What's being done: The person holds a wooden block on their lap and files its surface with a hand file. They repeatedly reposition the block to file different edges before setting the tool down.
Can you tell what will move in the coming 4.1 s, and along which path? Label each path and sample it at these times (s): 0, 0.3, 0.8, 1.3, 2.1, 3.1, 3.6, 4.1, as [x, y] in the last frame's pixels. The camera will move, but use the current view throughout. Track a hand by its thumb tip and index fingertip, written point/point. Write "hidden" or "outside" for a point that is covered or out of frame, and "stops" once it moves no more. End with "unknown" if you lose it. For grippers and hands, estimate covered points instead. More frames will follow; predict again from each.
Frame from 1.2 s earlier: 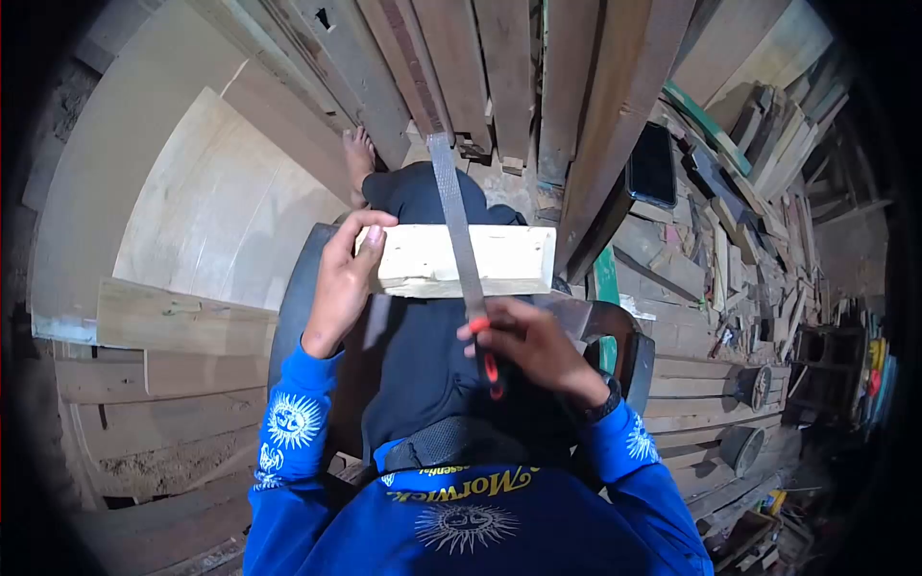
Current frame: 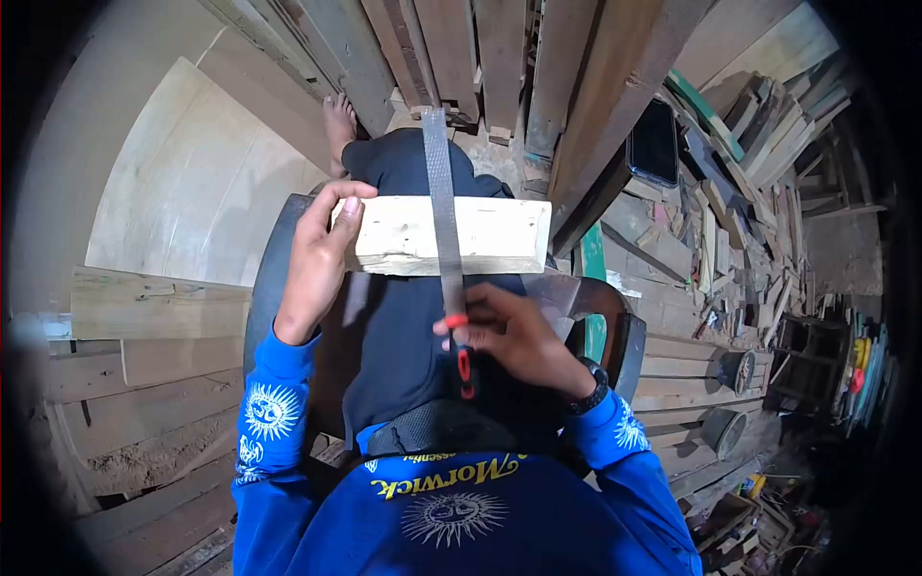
pale wooden block: [447, 235] [439, 236] [441, 237] [437, 238] [451, 206] [514, 180] [535, 194] [518, 199]
metal hand file with red and black handle: [449, 255] [455, 260] [458, 238] [458, 240] [501, 219] [560, 214] [573, 209] [552, 202]
left hand: [356, 194]/[374, 191] [356, 193]/[373, 193] [363, 194]/[377, 195] [361, 194]/[375, 192] [410, 137]/[406, 132] [286, 136]/[277, 100] [340, 121]/[409, 90] [427, 175]/[411, 167]
right hand: [457, 324]/[452, 303] [459, 326]/[452, 302] [463, 310]/[457, 288] [464, 312]/[456, 290] [493, 260]/[497, 251] [553, 247]/[549, 244] [561, 245]/[559, 236] [543, 246]/[539, 239]

